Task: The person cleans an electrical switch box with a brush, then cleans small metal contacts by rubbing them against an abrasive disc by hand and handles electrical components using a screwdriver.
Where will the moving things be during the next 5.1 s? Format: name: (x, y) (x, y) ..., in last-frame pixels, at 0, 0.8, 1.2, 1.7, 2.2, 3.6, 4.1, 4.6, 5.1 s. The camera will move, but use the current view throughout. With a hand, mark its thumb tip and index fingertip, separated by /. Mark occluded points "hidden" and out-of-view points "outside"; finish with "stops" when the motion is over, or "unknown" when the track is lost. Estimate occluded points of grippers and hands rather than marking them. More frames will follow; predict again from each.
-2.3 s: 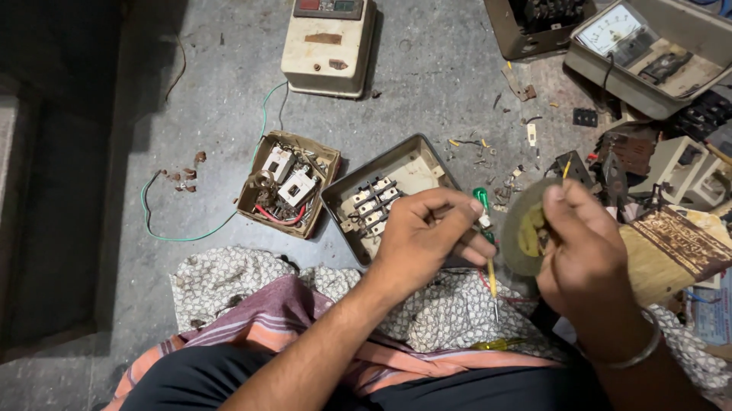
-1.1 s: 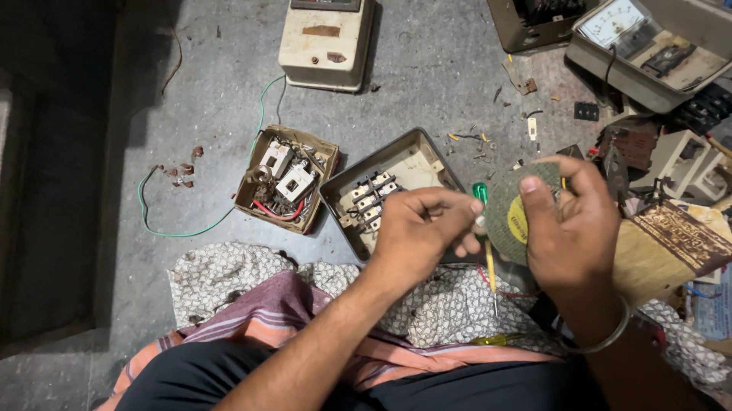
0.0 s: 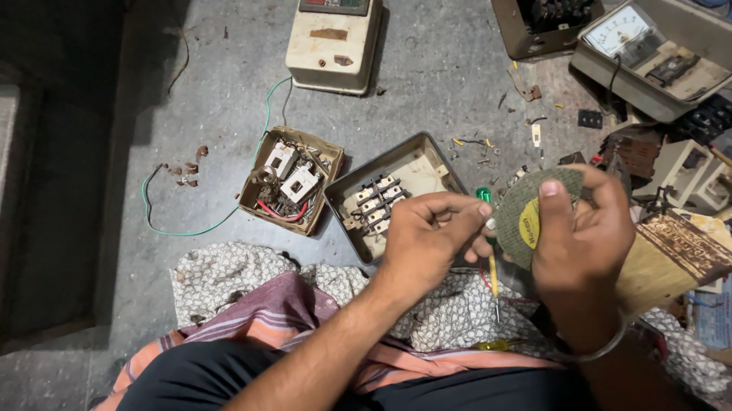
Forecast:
green abrasive disc with yellow label: (535, 219) (527, 225) (524, 228) (528, 222) (558, 231) (536, 225) (538, 205) (476, 281) (464, 273)
small metal contact strip: (489, 224) (482, 215) (480, 220) (485, 228) (460, 192) (488, 207) (500, 239) (414, 172) (416, 171)
left hand: (482, 211)/(490, 214) (474, 202)/(485, 207) (477, 207)/(485, 218) (482, 214)/(490, 223) (446, 185)/(459, 188) (470, 206)/(481, 204) (490, 236)/(495, 237) (404, 154)/(414, 157) (412, 185)/(420, 183)
right hand: (549, 183)/(556, 171) (540, 198)/(551, 186) (530, 196)/(536, 180) (541, 189)/(549, 176) (575, 194)/(569, 187) (546, 206)/(557, 179) (540, 188)/(539, 150) (464, 268)/(453, 258) (468, 194)/(448, 194)

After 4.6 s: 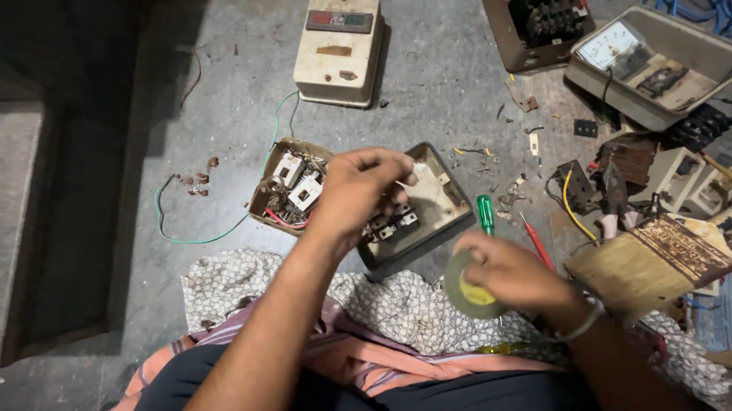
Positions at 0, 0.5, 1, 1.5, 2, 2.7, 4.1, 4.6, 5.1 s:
green abrasive disc with yellow label: (475, 284) (463, 276) (463, 276) (463, 276) (463, 276) (463, 276) (467, 261) (513, 230) (491, 232)
small metal contact strip: hidden hidden hidden hidden hidden (415, 177) (439, 228) (436, 219) (468, 240)
left hand: (402, 162)/(412, 165) (411, 192)/(418, 189) (369, 193)/(368, 190) (376, 209)/(378, 202) (388, 209)/(385, 191) (392, 213)/(388, 193) (421, 230)/(444, 214) (434, 216)/(443, 219) (461, 239)/(473, 230)
right hand: (464, 272)/(452, 263) (464, 199)/(445, 199) (421, 177)/(417, 170) (410, 184)/(410, 174) (405, 185)/(402, 172) (414, 179)/(413, 171) (449, 267)/(444, 232) (517, 211)/(514, 202) (501, 207)/(517, 170)

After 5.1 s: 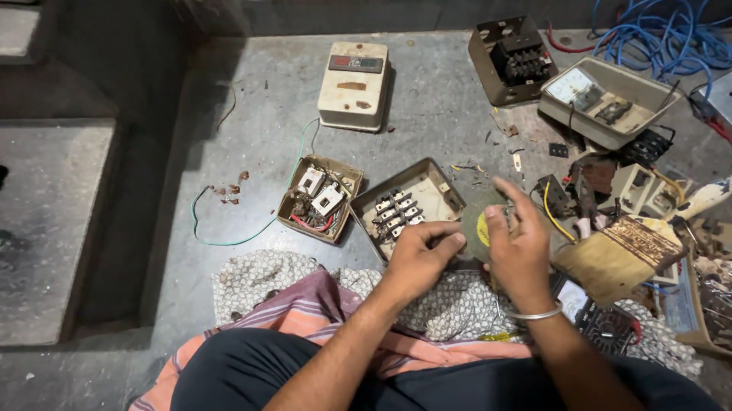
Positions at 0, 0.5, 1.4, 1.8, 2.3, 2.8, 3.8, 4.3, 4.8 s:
green abrasive disc with yellow label: (483, 228) (473, 240) (454, 219) (437, 223) (446, 242) (438, 236) (441, 250) (439, 250) (437, 267)
small metal contact strip: (463, 239) (450, 229) (465, 232) (420, 239) (433, 249) (424, 254) hidden hidden hidden
left hand: (458, 237)/(467, 231) (447, 227)/(454, 229) (438, 217)/(430, 184) (394, 198)/(450, 193) (393, 201)/(475, 200) (386, 206)/(459, 202) (393, 219)/(468, 215) (388, 214)/(462, 209) (384, 218)/(462, 213)
right hand: (490, 208)/(501, 179) (476, 225)/(482, 197) (468, 235)/(472, 224) (429, 265)/(423, 243) (437, 262)/(437, 246) (429, 267)/(429, 250) (443, 262)/(445, 256) (438, 265)/(439, 264) (443, 255)/(440, 257)

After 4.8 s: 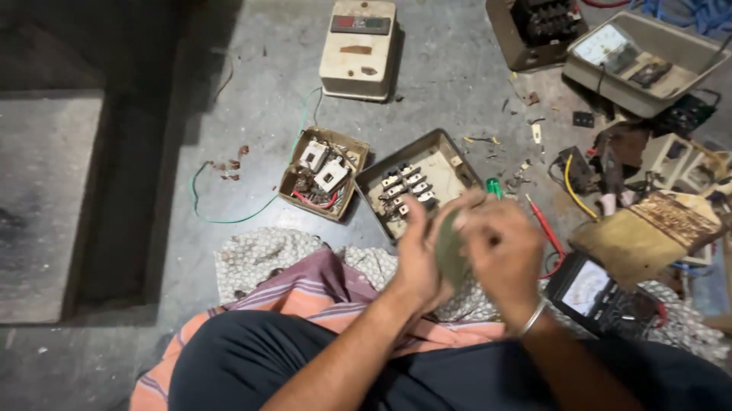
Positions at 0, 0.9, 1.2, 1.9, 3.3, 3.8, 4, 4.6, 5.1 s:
green abrasive disc with yellow label: (451, 248) (444, 246) (446, 241) (442, 247) (436, 243) (447, 262) (445, 261) (442, 235) (448, 234)
small metal contact strip: hidden hidden hidden hidden (485, 220) (485, 212) (485, 208) (446, 235) (449, 229)
left hand: (392, 195)/(480, 188) (393, 198)/(481, 192) (390, 194)/(479, 187) (393, 200)/(482, 192) (448, 189)/(455, 207) (474, 216)/(479, 219) (472, 211)/(474, 214) (405, 186)/(480, 191) (430, 188)/(485, 175)
right hand: (457, 235)/(454, 237) (455, 233)/(457, 233) (448, 246)/(448, 240) (456, 237)/(458, 236) (502, 218)/(485, 218) (502, 219)/(489, 215) (507, 217)/(491, 214) (456, 239)/(459, 228) (454, 237)/(454, 227)

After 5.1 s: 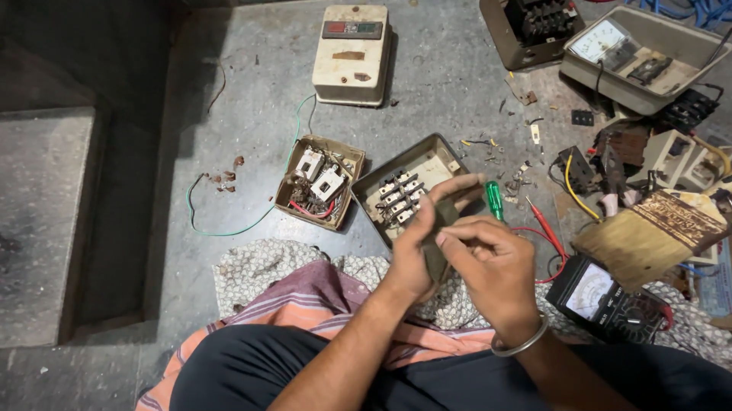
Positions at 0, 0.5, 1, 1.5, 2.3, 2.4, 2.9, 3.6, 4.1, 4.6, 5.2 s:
green abrasive disc with yellow label: (437, 240) (437, 241) (427, 244) (429, 246) (433, 248) (434, 248) (428, 246) (423, 246) (427, 237) (424, 242) (417, 247)
left hand: (417, 195)/(473, 179) (417, 195)/(471, 185) (407, 185)/(478, 195) (400, 184)/(478, 197) (397, 192)/(486, 195) (402, 193)/(477, 196) (419, 197)/(478, 191) (413, 193)/(473, 187) (404, 189)/(465, 180) (410, 194)/(469, 190) (413, 195)/(467, 182)
right hand: (445, 242)/(444, 232) (441, 244)/(443, 231) (440, 243)/(441, 227) (441, 249)/(440, 235) (441, 245)/(445, 239) (450, 235)/(454, 228) (450, 239)/(457, 238) (442, 248)/(445, 244) (435, 247)/(440, 246) (431, 246)/(438, 244) (439, 241)/(441, 237)

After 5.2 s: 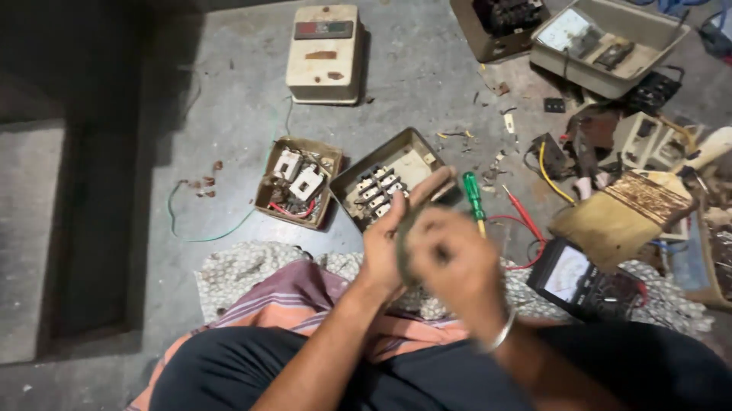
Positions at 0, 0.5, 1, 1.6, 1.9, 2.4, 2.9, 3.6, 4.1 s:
green abrasive disc with yellow label: (407, 242) (412, 230) (411, 245) (430, 259) (408, 257) (408, 270) (342, 232) (367, 232) (370, 232)
small metal contact strip: hidden hidden hidden hidden (461, 222) (463, 214) (463, 191) (392, 183) (392, 185)
left hand: (401, 190)/(456, 175) (397, 181)/(452, 171) (402, 189)/(449, 173) (417, 181)/(418, 198) (424, 182)/(418, 194) (448, 213)/(452, 216) (362, 170)/(356, 172) (381, 192)/(359, 189) (384, 190)/(361, 189)
right hand: (428, 235)/(431, 231) (418, 244)/(422, 243) (425, 240)/(429, 240) (446, 242)/(441, 231) (475, 217)/(462, 218) (483, 213)/(472, 212) (479, 194)/(478, 190) (400, 182)/(399, 173) (396, 177)/(395, 179)

